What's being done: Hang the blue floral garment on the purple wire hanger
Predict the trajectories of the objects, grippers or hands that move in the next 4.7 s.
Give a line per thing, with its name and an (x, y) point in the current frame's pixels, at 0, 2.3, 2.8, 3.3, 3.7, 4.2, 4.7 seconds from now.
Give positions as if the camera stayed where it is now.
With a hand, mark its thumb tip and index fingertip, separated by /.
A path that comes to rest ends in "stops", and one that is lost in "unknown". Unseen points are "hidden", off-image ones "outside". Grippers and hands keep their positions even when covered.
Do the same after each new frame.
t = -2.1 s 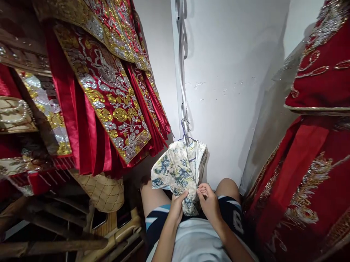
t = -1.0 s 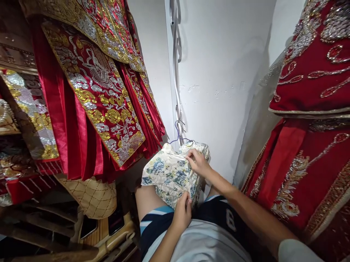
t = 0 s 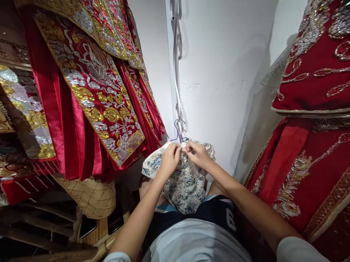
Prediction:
blue floral garment: (182, 177) (189, 188) (198, 196) (194, 212) (182, 192) (173, 179) (176, 179)
left hand: (181, 147)/(182, 150) (177, 167)/(176, 171) (199, 178)/(202, 177) (186, 188)/(181, 200) (162, 190)/(158, 195) (155, 163)/(149, 168) (154, 161)/(151, 164)
right hand: (186, 149)/(189, 153) (196, 198)/(197, 195) unknown

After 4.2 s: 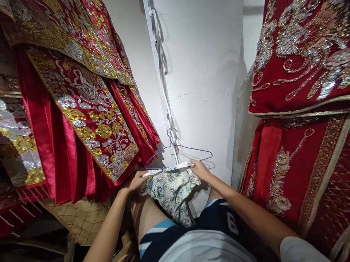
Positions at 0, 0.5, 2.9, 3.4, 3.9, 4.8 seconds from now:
blue floral garment: (172, 190) (175, 189) (181, 178) (147, 215) (172, 174) (175, 179)
left hand: (152, 175)/(146, 181) (151, 173)/(148, 177) (158, 155)/(156, 158) unknown
right hand: (191, 167)/(189, 169) (194, 167)/(196, 169) (193, 145)/(188, 142) (185, 192)/(182, 161) (195, 167)/(192, 146) (183, 190)/(190, 198)

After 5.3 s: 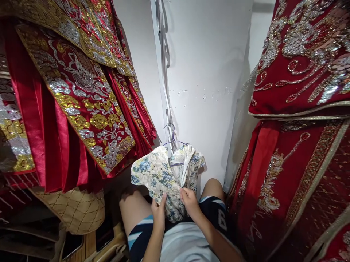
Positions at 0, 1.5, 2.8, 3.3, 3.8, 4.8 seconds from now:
blue floral garment: (168, 177) (173, 175) (188, 174) (182, 195) (186, 187) (172, 187)
left hand: (163, 193)/(160, 192) (187, 199)/(185, 201) (169, 172)/(169, 175) (181, 168)/(182, 171) (166, 197)/(161, 200) (135, 162)/(139, 160)
right hand: (180, 187)/(182, 199) (175, 150)/(175, 152) (199, 166)/(200, 169) (175, 175)/(178, 181) unknown

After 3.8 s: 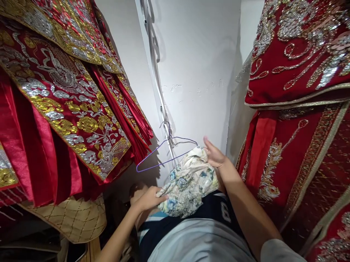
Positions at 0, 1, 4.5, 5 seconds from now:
blue floral garment: (187, 183) (172, 185) (167, 181) (168, 179)
left hand: (168, 196)/(163, 199) (132, 164)/(136, 161) (174, 199)/(171, 190) (176, 194)/(171, 188)

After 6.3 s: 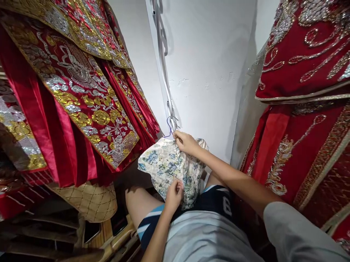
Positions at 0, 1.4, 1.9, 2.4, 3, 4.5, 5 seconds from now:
blue floral garment: (173, 169) (192, 177) (198, 183) (185, 184) (184, 174) (182, 170) (151, 202)
purple wire hanger: (171, 135) (171, 135) (171, 135) (171, 135) (171, 135) (171, 135) (143, 166)
left hand: (183, 186)/(183, 186) (190, 171)/(193, 171) (184, 180)/(188, 178) (170, 184)/(166, 190) (148, 159)/(150, 156) (156, 144)/(155, 148) (150, 137)/(158, 150)

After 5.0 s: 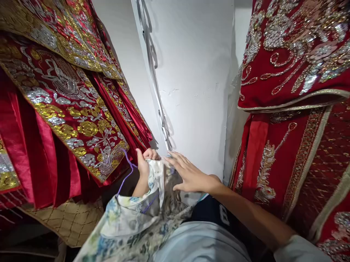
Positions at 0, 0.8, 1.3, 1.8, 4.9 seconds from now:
blue floral garment: (141, 218) (172, 179) (170, 179) (170, 175) (192, 197)
purple wire hanger: (134, 178) (167, 153) stops
left hand: (141, 146)/(149, 160) (171, 192)/(167, 186) (168, 193)/(162, 188) (179, 204)/(179, 205) (195, 176)/(198, 166)
right hand: (173, 189)/(163, 162) (190, 175)/(190, 165) (176, 197)/(183, 207) unknown

